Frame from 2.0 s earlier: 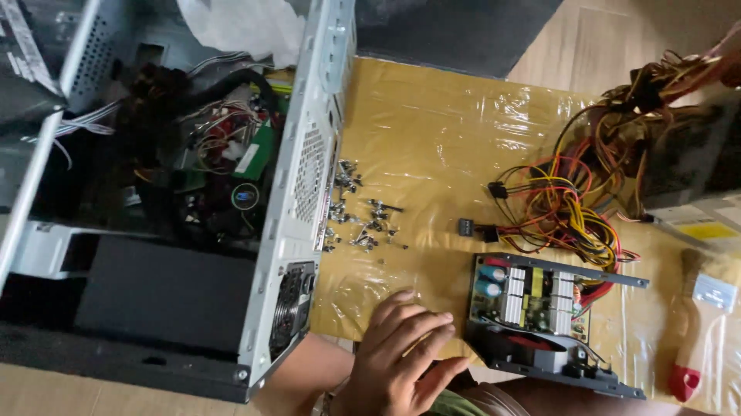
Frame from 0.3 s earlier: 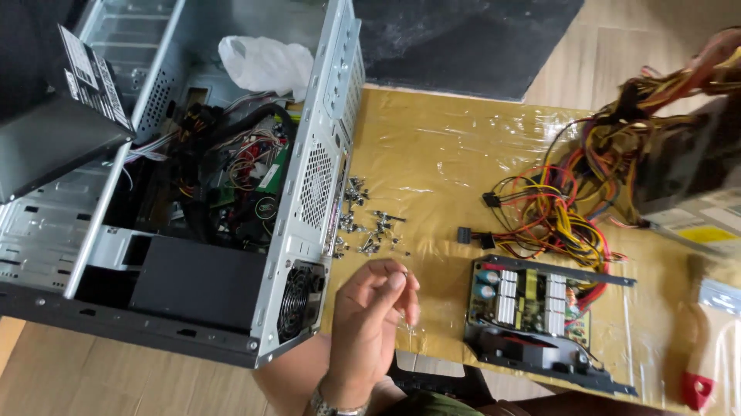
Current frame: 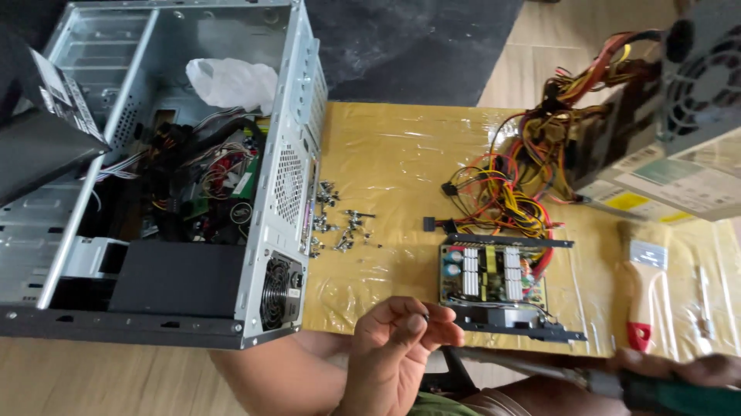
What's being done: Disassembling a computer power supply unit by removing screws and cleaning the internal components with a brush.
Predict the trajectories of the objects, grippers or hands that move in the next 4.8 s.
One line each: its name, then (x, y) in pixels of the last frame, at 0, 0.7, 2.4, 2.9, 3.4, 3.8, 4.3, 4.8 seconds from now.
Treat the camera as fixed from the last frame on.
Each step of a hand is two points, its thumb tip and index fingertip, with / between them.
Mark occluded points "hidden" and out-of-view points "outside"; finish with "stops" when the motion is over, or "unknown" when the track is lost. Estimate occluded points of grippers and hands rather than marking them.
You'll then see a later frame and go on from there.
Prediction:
green-handled screwdriver: hidden (639, 391) (629, 378) (652, 368) (533, 309) (508, 296) (493, 287) (530, 282)
small screw: (426, 317) (448, 348) (450, 337) hidden hidden hidden hidden hidden
left hand: (421, 323)/(424, 315) (445, 355)/(444, 342) (443, 341)/(445, 335) (438, 324)/(430, 292) (446, 315)/(426, 299) (438, 299)/(423, 295) (440, 302)/(421, 295) (428, 303)/(408, 295)

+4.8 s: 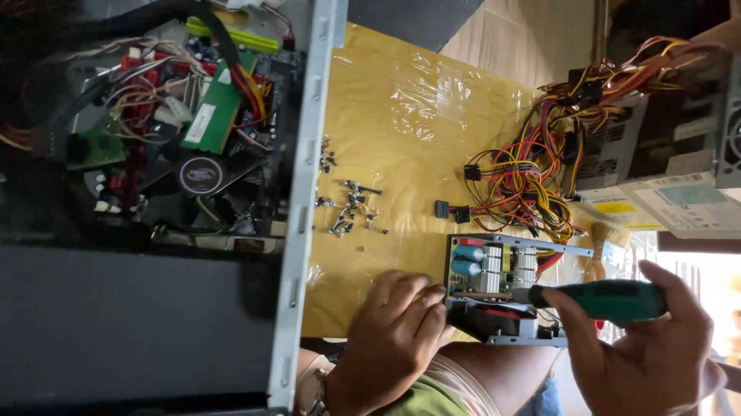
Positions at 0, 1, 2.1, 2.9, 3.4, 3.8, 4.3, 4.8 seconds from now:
green-handled screwdriver: (573, 299) (572, 337) (607, 361) (587, 337) (562, 321) (546, 338) (546, 321) (551, 324)
open power supply unit with exposed circuit board: (504, 287) (520, 293) (543, 307) (539, 313) (519, 284) (507, 269) (500, 274) (488, 273)
left hand: (456, 313)/(439, 307) (525, 338)/(538, 305) (548, 359)/(554, 311) (475, 362)/(472, 315) (479, 349)/(482, 246) (450, 319)/(470, 236) (450, 321)/(466, 237) (454, 326)/(461, 234)
right hand: (554, 290)/(653, 268) (554, 355)/(590, 291) (569, 362)/(633, 316) (581, 347)/(623, 309) (559, 349)/(609, 303) (604, 353)/(553, 317) (523, 305)/(576, 330) (555, 327)/(544, 317)

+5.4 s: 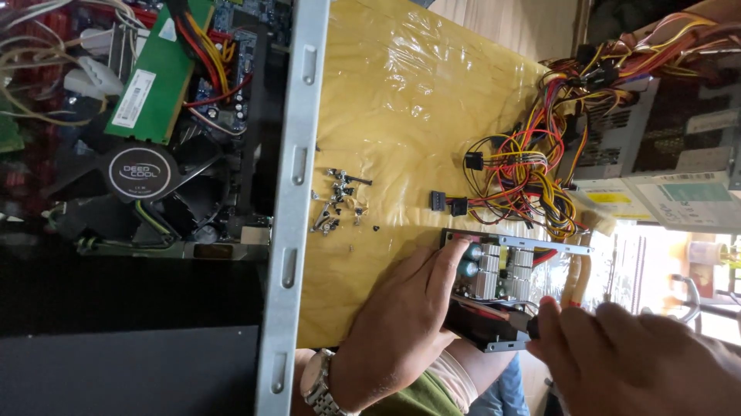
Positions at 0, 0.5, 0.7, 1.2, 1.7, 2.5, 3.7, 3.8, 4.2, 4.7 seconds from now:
green-handled screwdriver: (533, 327) (547, 332) (524, 325) (560, 331) (555, 319) (549, 299) hidden hidden (613, 359) (648, 398)
open power supply unit with exposed circuit board: (496, 287) (497, 286) (497, 286) (499, 287) (496, 285) (495, 287) (513, 317) (510, 317) (552, 345) (583, 361)
left hand: (452, 337)/(466, 237) (453, 334)/(466, 236) (454, 334)/(466, 237) (457, 334)/(466, 237) (457, 334)/(465, 235) (461, 333)/(468, 235) (523, 344)/(524, 306) (532, 337)/(525, 304) (548, 362)/(553, 327) (584, 379)/(579, 341)
right hand: (549, 332)/(544, 306) (555, 331)/(530, 312) (550, 343)/(538, 309) (589, 343)/(544, 305) (584, 352)/(531, 313) (602, 361)/(530, 304) (558, 313)/(531, 294) (522, 305)/(530, 264) (616, 386)/(612, 314) outside/(681, 358)

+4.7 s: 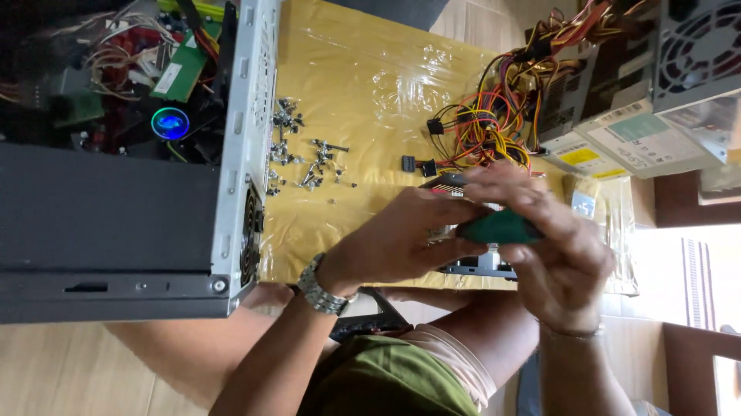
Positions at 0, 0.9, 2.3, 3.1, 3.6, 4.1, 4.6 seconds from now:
green-handled screwdriver: (498, 229) (513, 225) (498, 215) (487, 240) (492, 231) (495, 227) (551, 231)
open power supply unit with exposed circuit board: (469, 225) (473, 219) (464, 222) (469, 225) (469, 224) (467, 223) (477, 238)
left hand: (485, 253)/(488, 232) (502, 259)/(516, 227) (480, 246)/(483, 228) (471, 256)/(488, 242) (468, 251)/(484, 222) (462, 248)/(488, 218) (407, 246)/(413, 221)
right hand: (506, 251)/(514, 192) (511, 244)/(537, 216) (478, 234)/(515, 193) (490, 261)/(504, 220) (462, 248)/(500, 209) (466, 239)/(519, 193) (565, 244)/(641, 200)

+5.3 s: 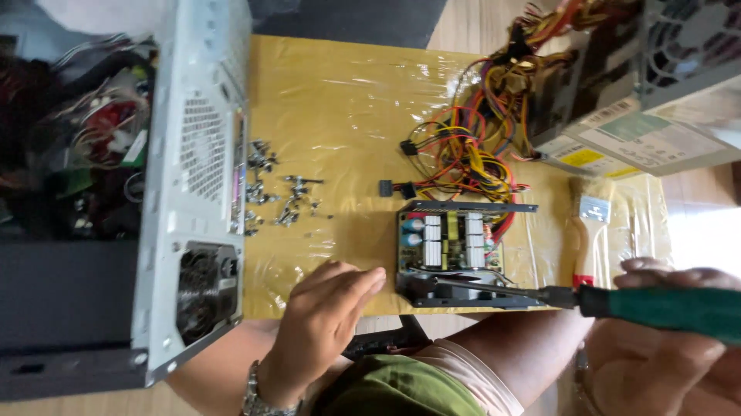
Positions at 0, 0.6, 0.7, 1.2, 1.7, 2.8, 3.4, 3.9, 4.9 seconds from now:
green-handled screwdriver: (625, 304) (621, 292) (626, 300) outside (613, 304) (614, 274) (606, 291) (611, 275) (622, 258)
left hand: (379, 289)/(384, 272) (450, 305)/(450, 285) (455, 312)/(451, 292) (368, 252)/(368, 242) (338, 210)/(328, 189) (442, 277)/(423, 225) (461, 308)/(429, 234) stops
right hand: (711, 340)/(699, 299) (679, 314)/(731, 269) (684, 321)/(735, 279) outside (627, 320)/(676, 286) (608, 288)/(669, 257) (639, 295)/(615, 274) (616, 303)/(657, 263) (623, 294)/(642, 249)

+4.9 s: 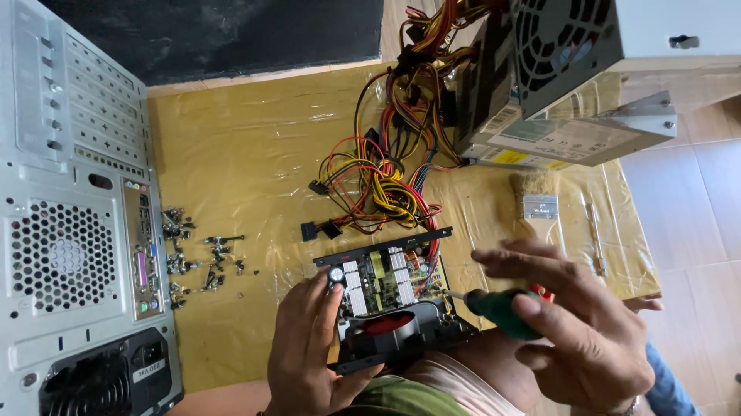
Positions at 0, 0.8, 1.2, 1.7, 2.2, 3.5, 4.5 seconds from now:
green-handled screwdriver: (502, 310) (589, 274) (568, 247) (552, 248) (545, 247) (547, 239) (547, 240)
open power supply unit with exposed circuit board: (391, 298) (392, 292) (380, 295) (374, 296) (380, 297) (371, 299) (367, 299)
left hand: (378, 361)/(338, 288) (381, 352)/(339, 283) (369, 348)/(336, 273) (358, 348)/(325, 276) (369, 350)/(336, 278) (359, 347)/(327, 278) (351, 348)/(322, 278)
right hand: (510, 351)/(517, 300) (615, 301)/(675, 274) (567, 274)/(595, 227) (536, 273)/(572, 228) (528, 269)/(567, 225) (530, 266)/(563, 218) (526, 262)/(566, 215)

